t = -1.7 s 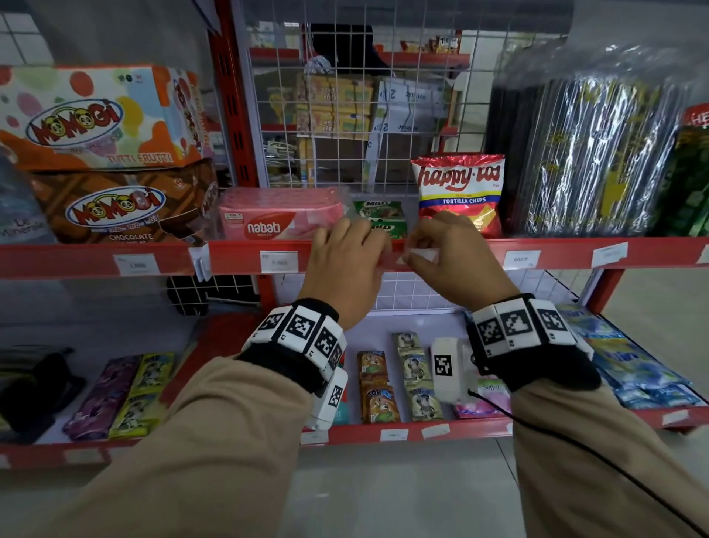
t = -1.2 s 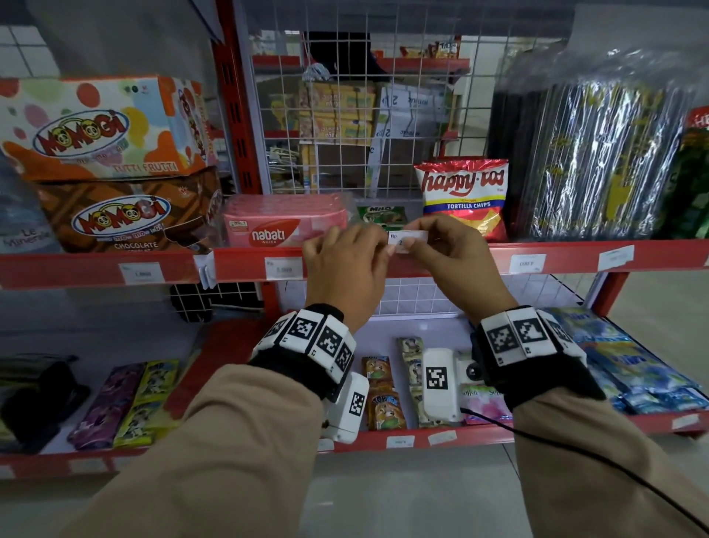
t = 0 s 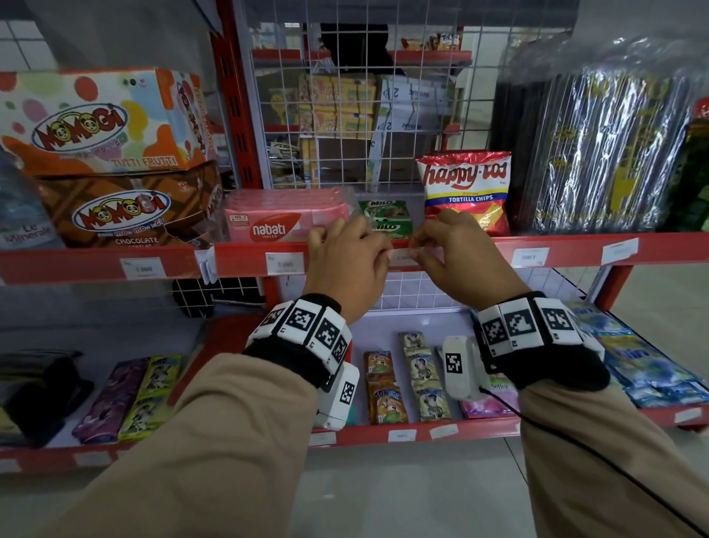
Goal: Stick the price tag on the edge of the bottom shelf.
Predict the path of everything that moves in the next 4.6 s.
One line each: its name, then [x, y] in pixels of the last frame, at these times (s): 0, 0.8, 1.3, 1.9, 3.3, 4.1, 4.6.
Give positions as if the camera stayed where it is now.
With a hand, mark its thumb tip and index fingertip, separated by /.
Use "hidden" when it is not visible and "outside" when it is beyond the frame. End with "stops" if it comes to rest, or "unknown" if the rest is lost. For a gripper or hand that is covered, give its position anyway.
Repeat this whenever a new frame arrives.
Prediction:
white price tag marked 4.000: [530, 257] [530, 257] [530, 257] [585, 250] [561, 255] [561, 251] [545, 240]
left hand: [385, 250]/[386, 247] [388, 247]/[389, 246] [411, 254]/[407, 243] [481, 253]/[487, 241] [481, 254]/[486, 247] [475, 252]/[486, 246] [473, 254]/[484, 244]
right hand: [413, 252]/[413, 246] [415, 261]/[415, 248] [473, 264]/[479, 244] [521, 258]/[522, 249] [519, 260]/[518, 252] [517, 256]/[517, 250] [517, 253]/[513, 247]

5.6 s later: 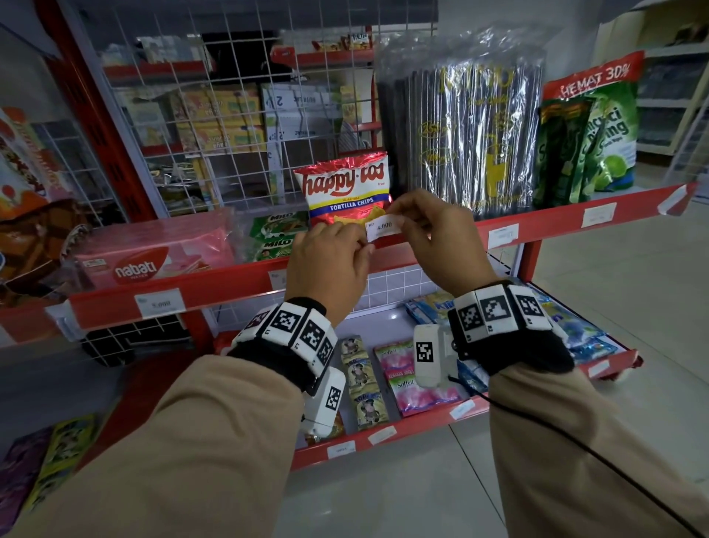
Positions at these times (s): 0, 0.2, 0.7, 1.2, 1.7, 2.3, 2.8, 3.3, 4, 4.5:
white price tag marked 4.000: [381, 227] [382, 239] [383, 258] [385, 261] [382, 261] [382, 261] hidden hidden hidden hidden
left hand: [369, 242]/[361, 242] [374, 251]/[366, 230] [369, 253]/[364, 254] [369, 253]/[363, 253] [357, 254]/[361, 246] [249, 406]/[262, 387] outside/[105, 495] outside/[161, 485] outside/[166, 505] [219, 516]/[220, 482]
right hand: [401, 219]/[393, 213] [399, 228]/[392, 226] [396, 249]/[393, 244] [398, 251]/[392, 245] [403, 249]/[398, 240] [308, 393]/[302, 379] [219, 508]/[212, 476] [230, 517]/[214, 473] [256, 494]/[251, 475] [268, 480]/[258, 457]

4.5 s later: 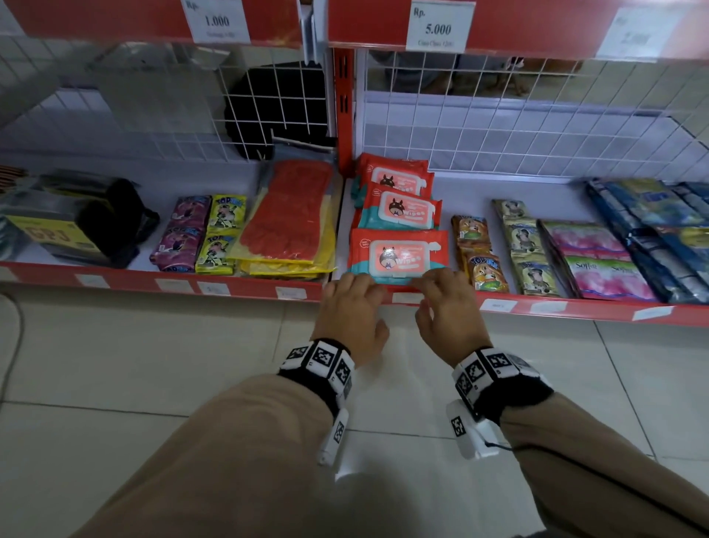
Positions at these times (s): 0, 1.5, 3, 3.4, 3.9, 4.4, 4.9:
left hand: [381, 320]/[380, 292] [397, 303]/[392, 287] [389, 310]/[385, 287] [385, 313]/[385, 290] [386, 312]/[386, 285] [407, 311]/[408, 286] [467, 323]/[475, 294]
right hand: [427, 307]/[420, 283] [421, 283]/[421, 273] [418, 307]/[418, 295] [424, 305]/[420, 297] [425, 308]/[420, 295] [477, 317]/[475, 300] [518, 322]/[504, 303]

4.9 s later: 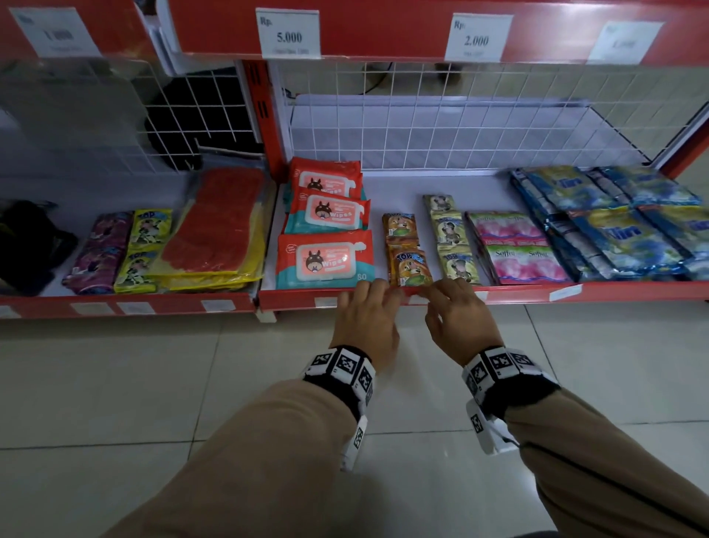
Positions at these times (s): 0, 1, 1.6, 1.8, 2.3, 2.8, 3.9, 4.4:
small white price tag: [418, 300] [426, 283] [414, 292] [418, 295] [421, 292] [420, 301] [423, 300] hidden
left hand: [391, 319]/[399, 290] [407, 305]/[400, 293] [402, 296]/[392, 299] [404, 298]/[394, 301] [403, 310]/[398, 286] [401, 313]/[402, 293] [408, 320]/[407, 288] [442, 329]/[460, 289]
right hand: [441, 313]/[428, 296] [432, 288]/[435, 276] [425, 288]/[422, 285] [432, 289]/[430, 288] [444, 287]/[436, 282] [443, 308]/[437, 299] [486, 314]/[472, 296] [496, 315]/[488, 301]

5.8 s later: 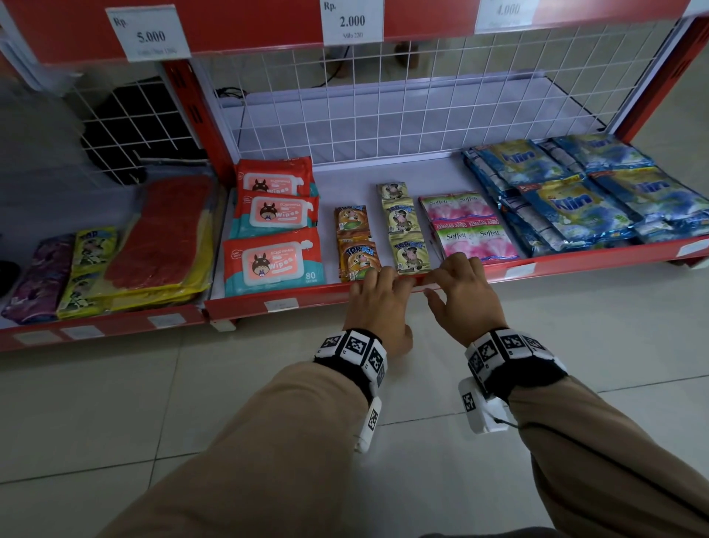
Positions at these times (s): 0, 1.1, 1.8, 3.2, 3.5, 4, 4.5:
left hand: [401, 324]/[407, 284] [403, 281]/[398, 283] [409, 291]/[400, 290] [407, 304]/[406, 283] [406, 306]/[407, 282] [398, 310]/[403, 282] [396, 320]/[402, 284]
right hand: [435, 294]/[435, 284] [422, 276]/[418, 279] [428, 283]/[417, 275] [451, 288]/[443, 285] [450, 288]/[444, 285] [448, 286]/[443, 282] [452, 293]/[446, 284]

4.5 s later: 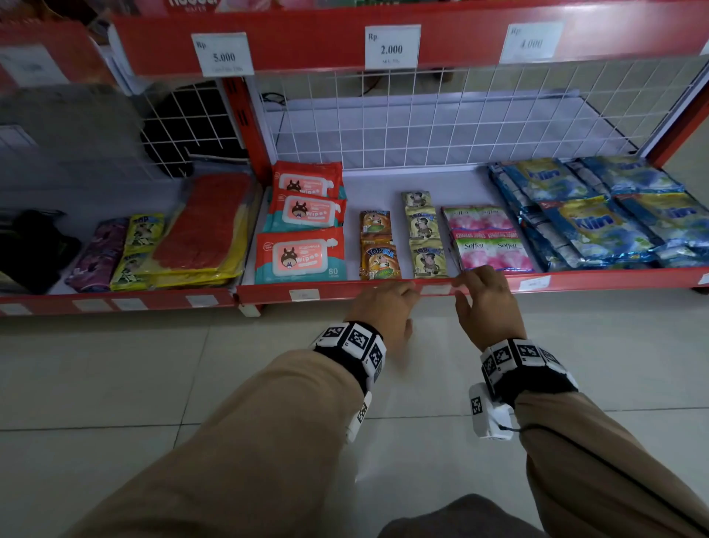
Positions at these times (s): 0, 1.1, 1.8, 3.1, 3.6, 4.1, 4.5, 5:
left hand: [409, 318]/[417, 286] [453, 84]/[460, 77] [589, 76]/[586, 62] [697, 44]/outside [698, 46]/outside [692, 50]/[699, 30] outside outside
right hand: [465, 299]/[460, 290] [479, 79]/[489, 66] [669, 69]/[700, 35] outside outside outside outside outside

